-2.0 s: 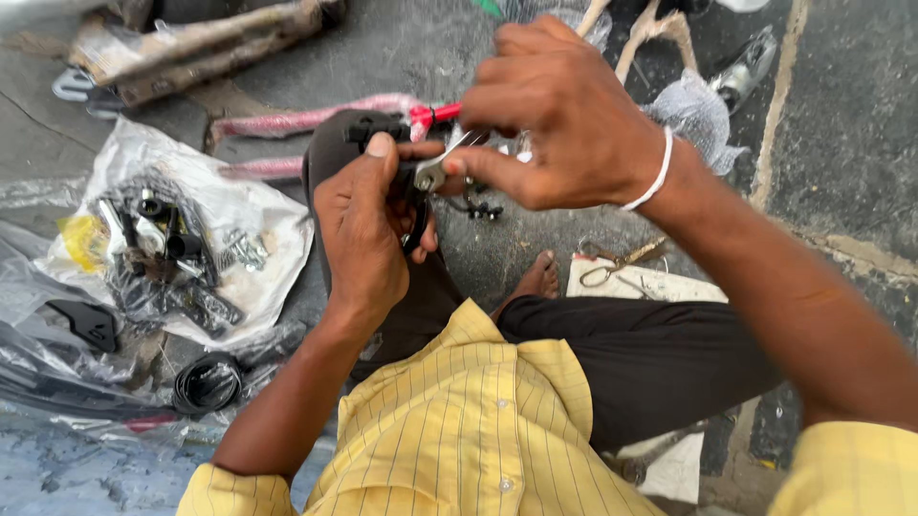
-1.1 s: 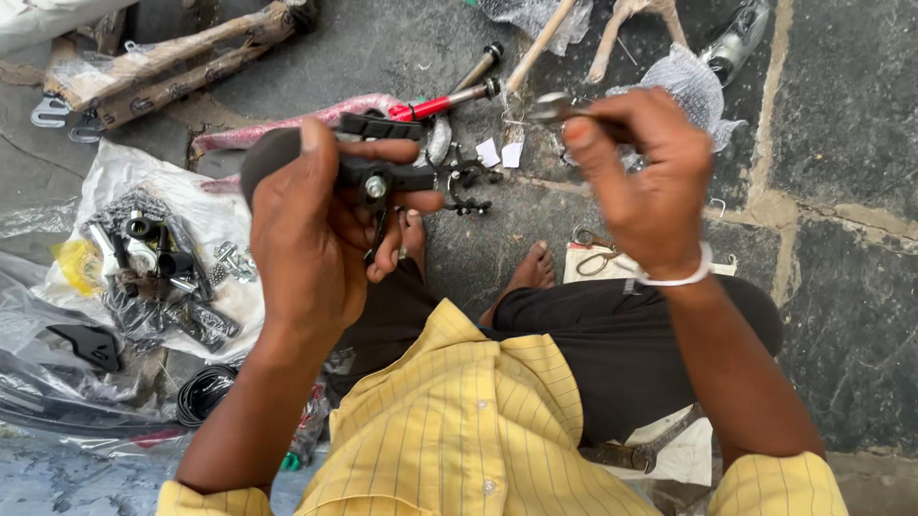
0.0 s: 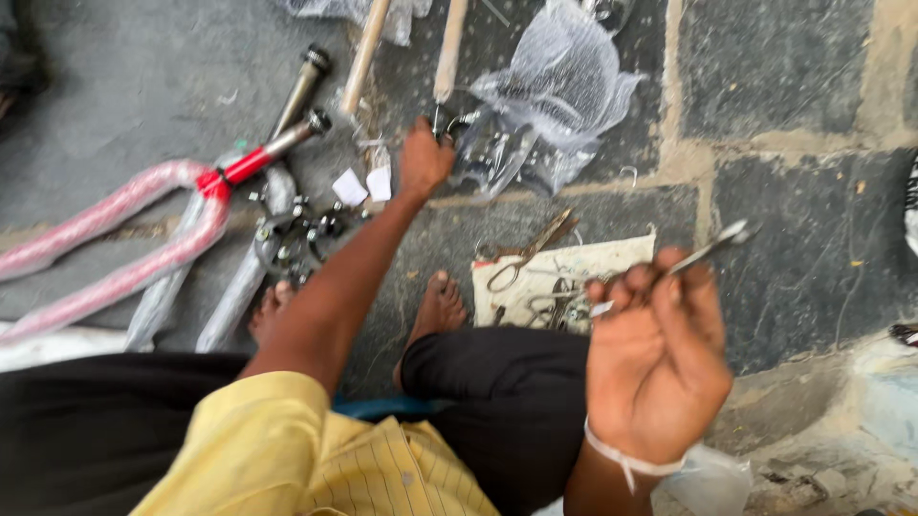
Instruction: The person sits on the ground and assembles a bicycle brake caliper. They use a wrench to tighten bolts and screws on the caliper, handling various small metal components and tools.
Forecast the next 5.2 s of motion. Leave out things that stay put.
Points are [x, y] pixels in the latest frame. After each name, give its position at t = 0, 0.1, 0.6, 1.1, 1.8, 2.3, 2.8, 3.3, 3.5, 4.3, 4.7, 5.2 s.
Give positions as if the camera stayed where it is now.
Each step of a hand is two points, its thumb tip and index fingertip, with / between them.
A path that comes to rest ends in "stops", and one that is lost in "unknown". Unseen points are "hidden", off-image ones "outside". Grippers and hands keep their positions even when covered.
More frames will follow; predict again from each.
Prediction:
black brake caliper: [449, 125] [457, 123] [428, 150] [399, 357] [269, 347] [285, 351] [293, 330] [300, 323] [304, 323] [301, 313] [338, 331] [351, 339]
small steel wrench: [674, 268] [664, 272] [592, 285] [528, 323] [491, 346] [408, 339] [375, 332] [374, 330] [376, 323] [408, 299] [432, 265] [455, 245]
left hand: [448, 133]/[428, 121] [463, 129]/[431, 114] [452, 169]/[437, 179] [390, 409]/[351, 387] [227, 370]/[293, 306] [274, 384]/[321, 324] [272, 337]/[310, 303] [282, 321]/[317, 308] [282, 320]/[317, 309] [282, 316]/[310, 301] [334, 340]/[358, 306] [349, 356]/[369, 323]
right hand: [677, 288]/[677, 262] [664, 290]/[664, 263] [560, 280]/[570, 260] [476, 304]/[475, 309] [396, 339]/[388, 336] [394, 349]/[390, 338] [347, 339]/[377, 316] [358, 337]/[359, 317] [365, 324]/[369, 312] [377, 311]/[389, 279] [393, 290]/[404, 245] [489, 209]/[473, 211]

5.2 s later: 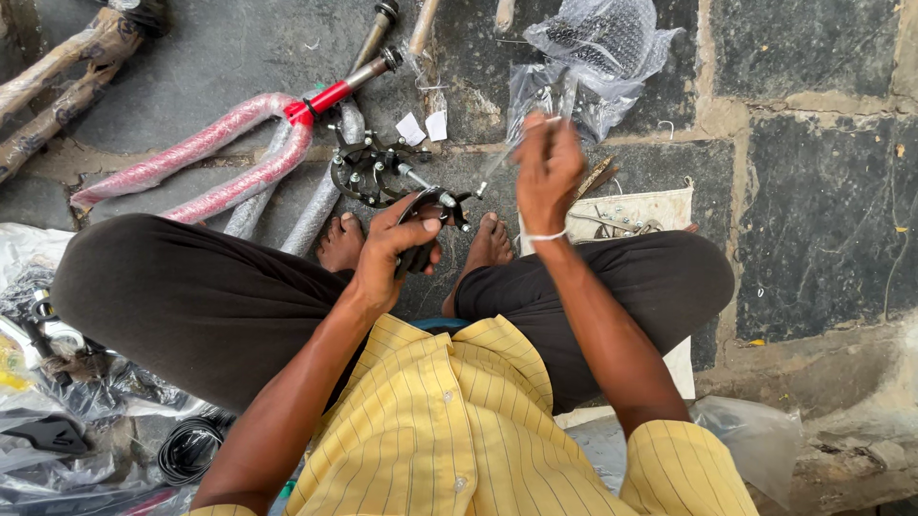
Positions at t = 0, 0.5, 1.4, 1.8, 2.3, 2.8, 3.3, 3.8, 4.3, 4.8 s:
black brake caliper: [427, 212] [401, 198] [429, 208] [438, 211] [438, 209] [443, 216] [444, 220] stops
small steel wrench: [509, 153] [474, 225] [483, 174] [495, 194] [495, 199] [501, 179] [493, 182] [484, 184] [488, 188] [553, 164]
left hand: [427, 223]/[439, 208] [404, 213]/[411, 183] [443, 246]/[440, 191] [442, 242]/[434, 197] [447, 243]/[433, 199] [456, 256]/[448, 201] [460, 268]/[451, 197] [460, 273]/[451, 201] [457, 279]/[455, 202] [437, 296]/[453, 200]
right hand: [541, 117]/[526, 122] [472, 204]/[454, 178] [482, 175]/[481, 167] [492, 191]/[480, 178] [501, 206]/[483, 181] [481, 179]/[490, 182] [472, 176]/[499, 186] [475, 176]/[489, 179] [481, 180]/[494, 183] [537, 167]/[554, 160]

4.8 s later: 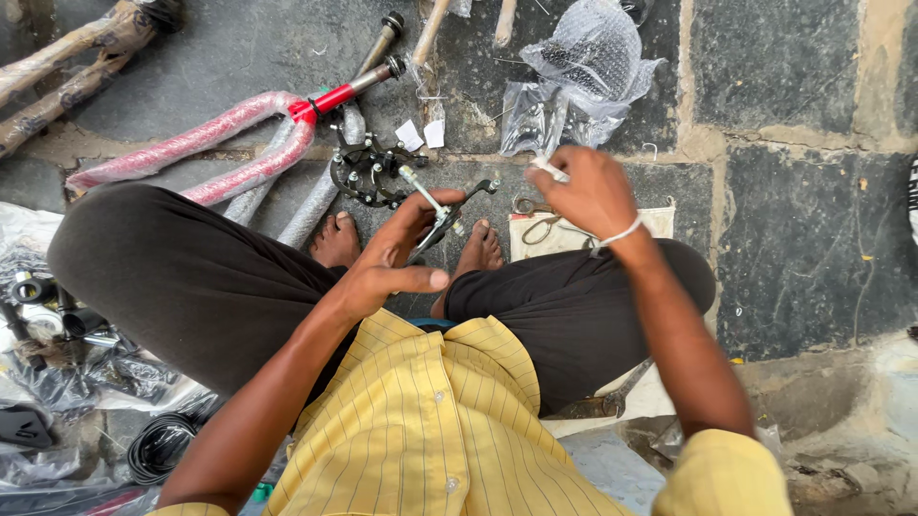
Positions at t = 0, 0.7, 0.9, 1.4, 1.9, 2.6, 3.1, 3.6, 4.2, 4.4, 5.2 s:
black brake caliper: [446, 219] [437, 236] [441, 255] [451, 265] [432, 234] [422, 219] [406, 179] [434, 209] [425, 198] [418, 190] [456, 240]
small steel wrench: [552, 172] [483, 233] [500, 245] [509, 246] [519, 249] [455, 259] [505, 218] [436, 244] [453, 256] [486, 234] [499, 246]
left hand: [439, 285]/[458, 196] [433, 304]/[446, 202] [391, 240]/[440, 239] [422, 237]/[432, 267] [401, 206]/[418, 240] [381, 194]/[402, 232] [366, 162]/[380, 203] [411, 185]/[407, 227] [379, 167]/[397, 206] [378, 173]/[391, 213] [420, 196]/[440, 237]
right hand: [537, 174]/[553, 169] [454, 259]/[443, 204] [488, 239]/[479, 207] [500, 253]/[484, 224] [522, 266]/[516, 249] [467, 269]/[454, 266] [548, 229]/[525, 211] [469, 270]/[458, 251] [462, 292]/[449, 311] [537, 235]/[514, 220] [519, 241]/[509, 227]

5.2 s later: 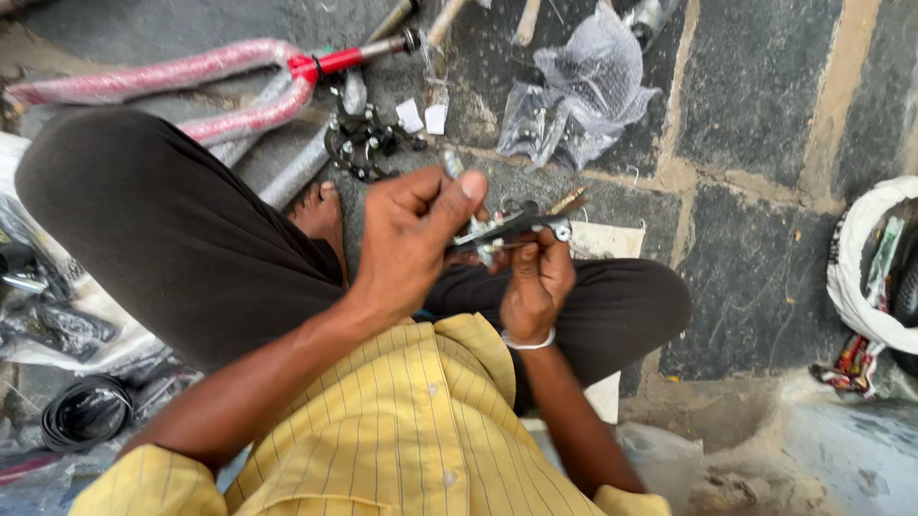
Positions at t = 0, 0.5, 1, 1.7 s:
black brake caliper: [495, 232] [487, 221] [487, 241] [459, 182]
small steel wrench: [514, 245] [545, 243] [520, 264] hidden
left hand: [471, 182]/[475, 227] [467, 170]/[459, 219] [483, 198]/[445, 246] [419, 134]/[441, 172]
right hand: [537, 243]/[525, 228] [600, 244]/[599, 236] [556, 256]/[570, 256] [622, 187]/[601, 184]

